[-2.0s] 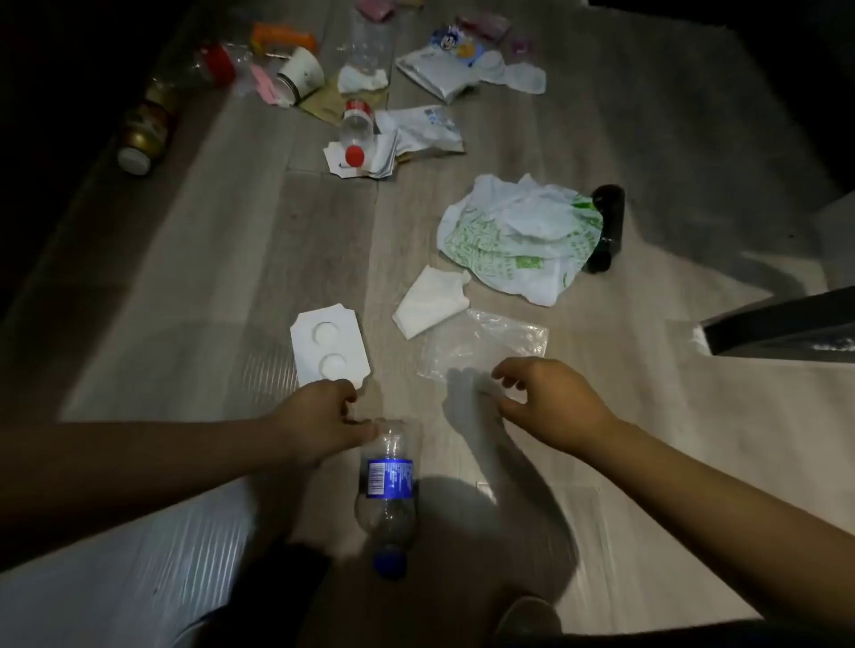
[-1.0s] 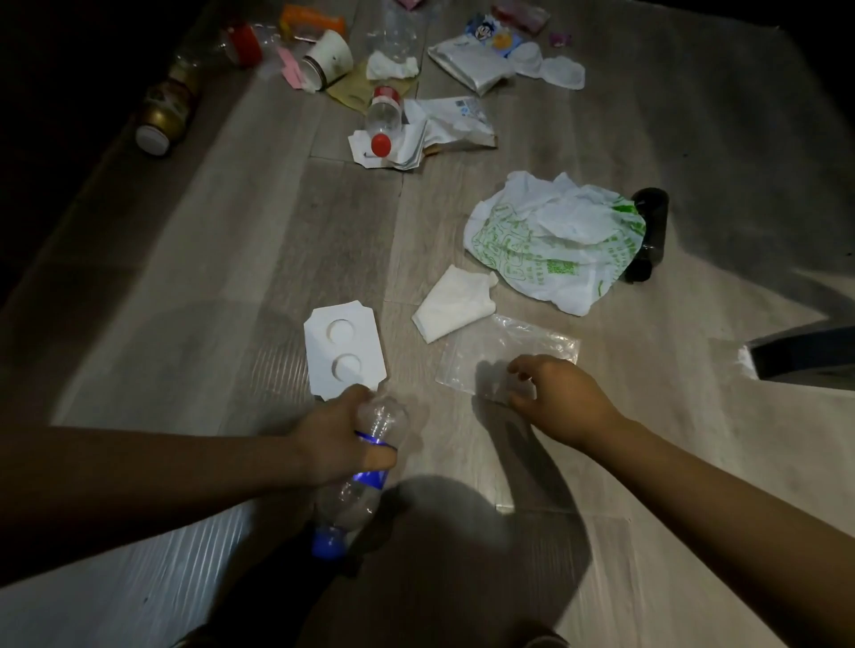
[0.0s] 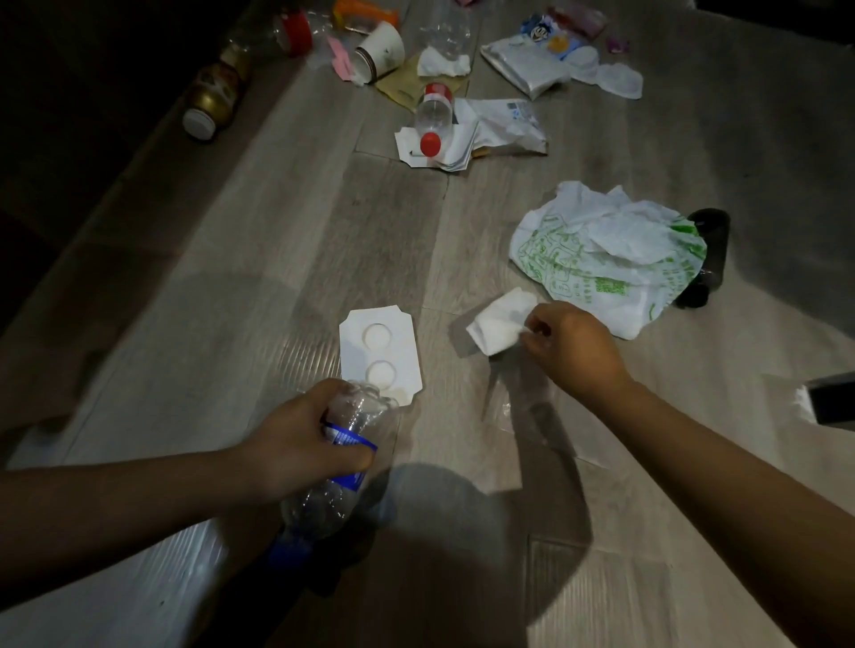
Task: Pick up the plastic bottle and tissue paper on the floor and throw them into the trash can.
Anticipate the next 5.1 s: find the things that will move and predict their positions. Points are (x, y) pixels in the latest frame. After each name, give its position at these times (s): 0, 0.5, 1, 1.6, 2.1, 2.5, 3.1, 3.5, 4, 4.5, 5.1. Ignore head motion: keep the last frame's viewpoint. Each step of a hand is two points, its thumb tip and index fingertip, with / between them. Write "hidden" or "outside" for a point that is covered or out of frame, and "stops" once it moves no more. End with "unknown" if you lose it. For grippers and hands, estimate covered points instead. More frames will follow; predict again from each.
clear plastic bottle with blue label and cap: (334, 470) (351, 458) (409, 472) (386, 475) (330, 465) (252, 458) (242, 446) (262, 437) (314, 123) hidden hidden
folded white tissue: (504, 321) (559, 396) (629, 441) (601, 470) (550, 417) (407, 316) (364, 321) (397, 319) (567, 6) hidden hidden
small clear plastic bag: (541, 408) (597, 510) (610, 532) (602, 500) (522, 463) (390, 370) (370, 381) (386, 361) (538, 69) hidden hidden
white card tray with two round recesses: (379, 354) (379, 354) (379, 354) (379, 354) (379, 354) (379, 354) (355, 357) (384, 344) (520, 99) hidden hidden
left hand: (367, 457)/(369, 395) (387, 443)/(386, 385) (443, 458)/(448, 398) (419, 460)/(424, 404) (362, 450)/(363, 386) (294, 438)/(283, 373) (278, 423)/(269, 368) (293, 413)/(285, 358) (348, 95)/(322, 68) unknown
right hand: (525, 331)/(534, 334) (565, 407)/(579, 412) (627, 458)/(650, 463) (582, 531)/(603, 437) (535, 445)/(541, 413) (397, 350)/(431, 296) (343, 397)/(375, 315) (377, 379)/(401, 336) (515, 151)/(529, 108) unknown

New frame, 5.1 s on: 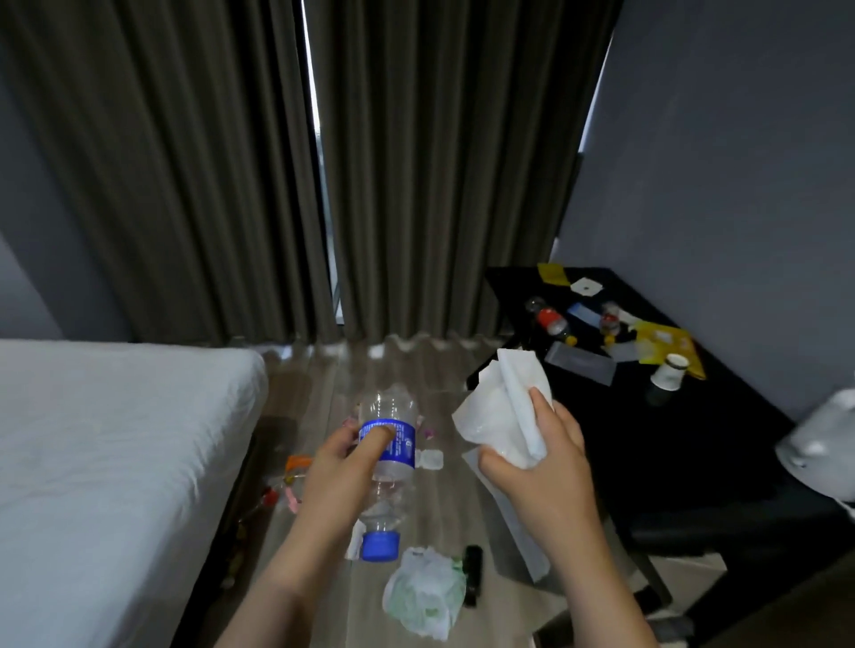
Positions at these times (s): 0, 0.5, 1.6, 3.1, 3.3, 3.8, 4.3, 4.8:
clear plastic bottle with blue label and cap: (386, 468) (437, 418) hidden hidden hidden hidden hidden hidden
folded white tissue: (525, 398) (654, 421) hidden hidden hidden hidden hidden hidden
small clear plastic bag: (497, 441) (596, 455) hidden hidden hidden hidden hidden hidden
white card tray with two round recesses: (492, 412) (603, 424) hidden hidden hidden hidden hidden hidden
left hand: (388, 435)/(393, 436) (460, 386)/(463, 398) unknown
right hand: (482, 452)/(531, 385) (559, 468)/(666, 408) unknown

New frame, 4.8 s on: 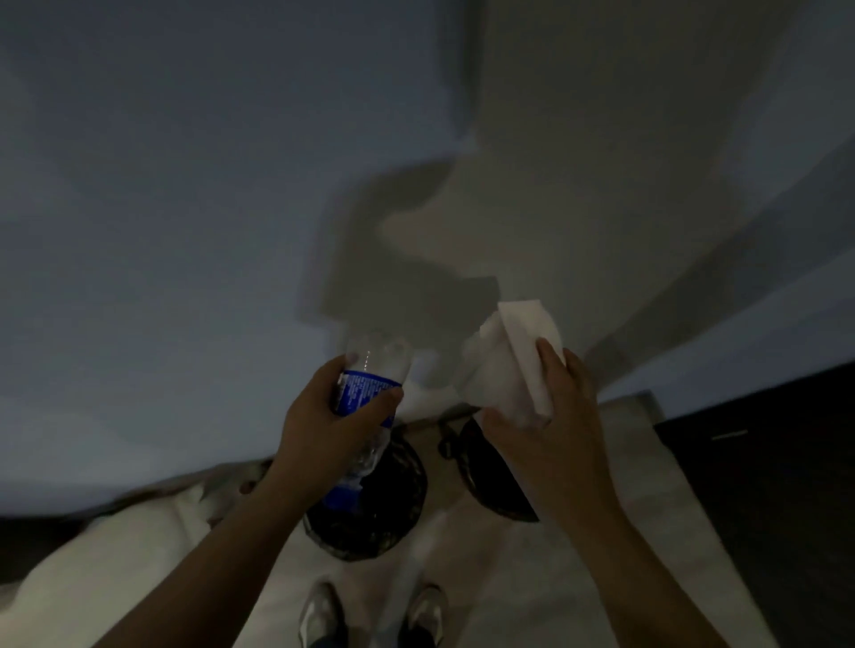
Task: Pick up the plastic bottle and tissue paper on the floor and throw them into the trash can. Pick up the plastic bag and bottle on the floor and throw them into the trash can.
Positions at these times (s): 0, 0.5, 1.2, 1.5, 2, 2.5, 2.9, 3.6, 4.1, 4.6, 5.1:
clear plastic bottle with blue label and cap: (363, 414) (342, 506) (372, 487) (372, 487) hidden hidden hidden hidden hidden hidden hidden
folded white tissue: (532, 347) (468, 450) (474, 486) (513, 485) hidden hidden hidden hidden hidden hidden hidden
small clear plastic bag: (494, 387) (430, 470) (443, 494) (487, 499) (485, 455) (485, 455) hidden hidden hidden hidden hidden
white card tray with two round recesses: (494, 367) (445, 463) (456, 497) (494, 496) hidden hidden hidden hidden hidden hidden hidden
left hand: (389, 387)/(362, 353) (365, 488)/(346, 478) (362, 499)/(352, 485) (386, 507)/(382, 492) (412, 491)/(411, 478) (401, 498)/(400, 479) (352, 489)/(356, 453) outside unknown
right hand: (478, 411)/(539, 335) (438, 493)/(470, 440) (449, 520)/(479, 482) (487, 509)/(519, 487) (512, 470)/(527, 460) (499, 505)/(509, 481) (460, 497)/(464, 462) outside unknown

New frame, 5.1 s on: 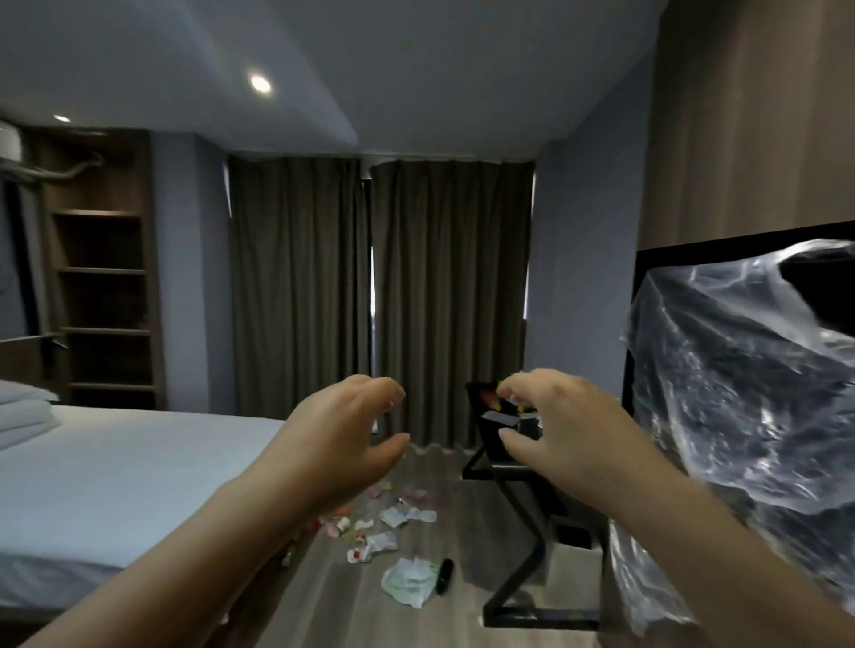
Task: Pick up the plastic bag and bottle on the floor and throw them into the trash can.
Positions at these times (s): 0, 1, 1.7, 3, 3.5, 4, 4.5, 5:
left hand: (417, 431)/(415, 385) (372, 358)/(373, 346) (391, 352)/(390, 346) (408, 464)/(407, 463) (411, 543)/(408, 537) (413, 564)/(413, 550) (414, 575)/(413, 561) (412, 572)/(410, 564)
right hand: (492, 422)/(487, 384) (402, 361)/(402, 351) (413, 354)/(413, 347) (430, 466)/(435, 466) (434, 543)/(440, 537) (435, 561)/(442, 553) (429, 565)/(443, 552) (436, 567)/(446, 551)

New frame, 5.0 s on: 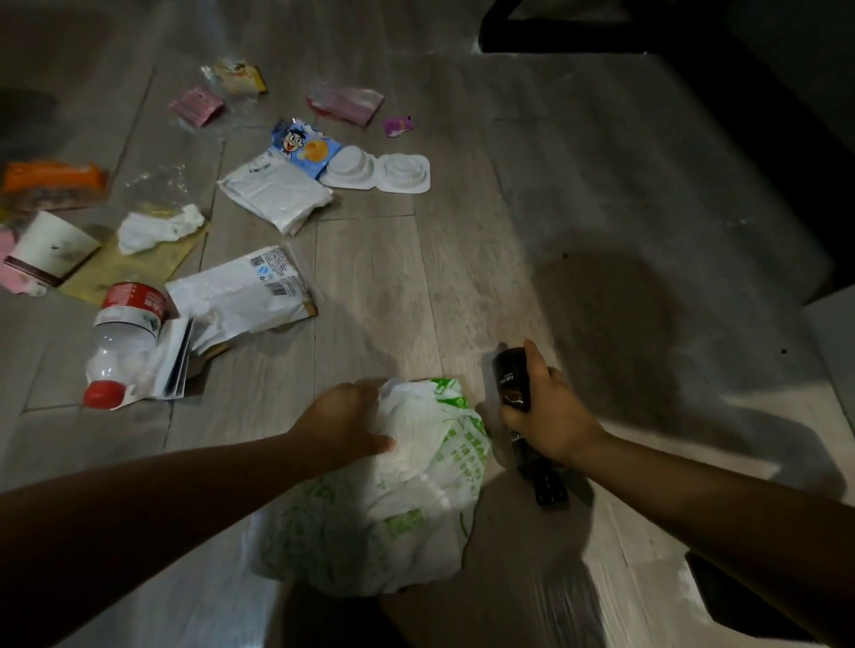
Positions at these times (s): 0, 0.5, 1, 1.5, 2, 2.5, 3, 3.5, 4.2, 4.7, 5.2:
white plastic bag with green print: (387, 488) (388, 270) hidden hidden hidden hidden hidden hidden hidden hidden hidden
black plastic bottle: (529, 425) (552, 276) hidden hidden hidden hidden hidden hidden hidden hidden hidden
left hand: (400, 440)/(385, 387) (376, 228)/(329, 232) unknown
right hand: (498, 406)/(530, 334) (517, 255)/(544, 196) unknown

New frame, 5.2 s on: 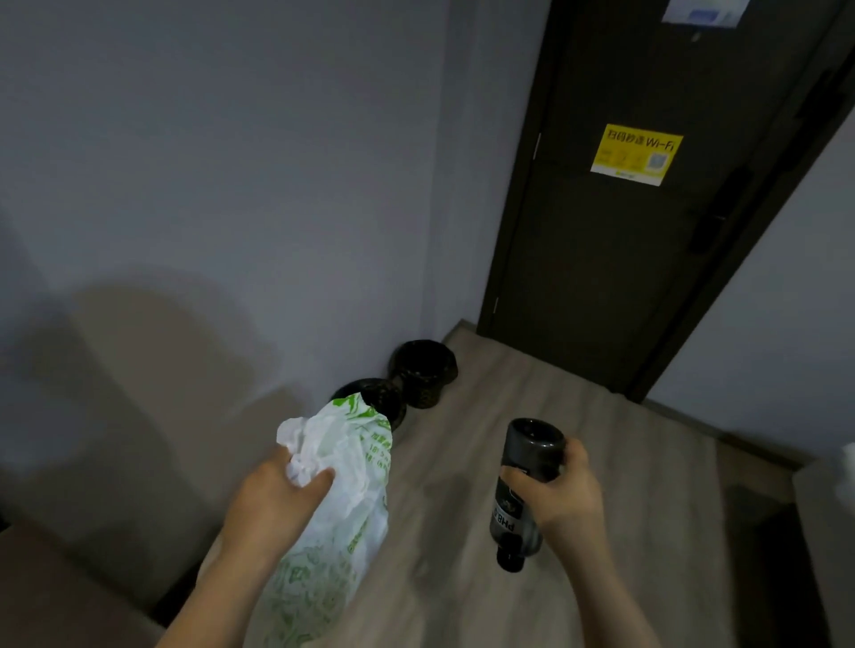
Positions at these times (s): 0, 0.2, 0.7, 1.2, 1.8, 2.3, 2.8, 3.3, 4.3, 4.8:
white plastic bag with green print: (331, 508) (350, 451) (370, 359) (373, 326) (339, 328) (339, 325) (369, 310) (418, 299) (427, 333) (426, 319)
black plastic bottle: (525, 490) (501, 428) (476, 334) (441, 297) (396, 309) (370, 319) hidden hidden hidden hidden
left hand: (331, 465)/(299, 475) (348, 416)/(322, 415) (371, 332)/(345, 334) (362, 305)/(337, 312) (326, 314)/(307, 326) (322, 319)/(309, 330) (360, 302)/(341, 311) (413, 299)/(403, 304) (432, 337)/(419, 330) (428, 327)/(421, 329)
right hand: (507, 470)/(538, 443) (486, 417)/(513, 392) (468, 329)/(486, 311) (437, 299)/(441, 286) (392, 311)/(394, 301) (374, 318)/(373, 313) (420, 316)/(422, 320) (463, 309)/(463, 311) (468, 338)/(469, 338) (458, 320)/(458, 319)

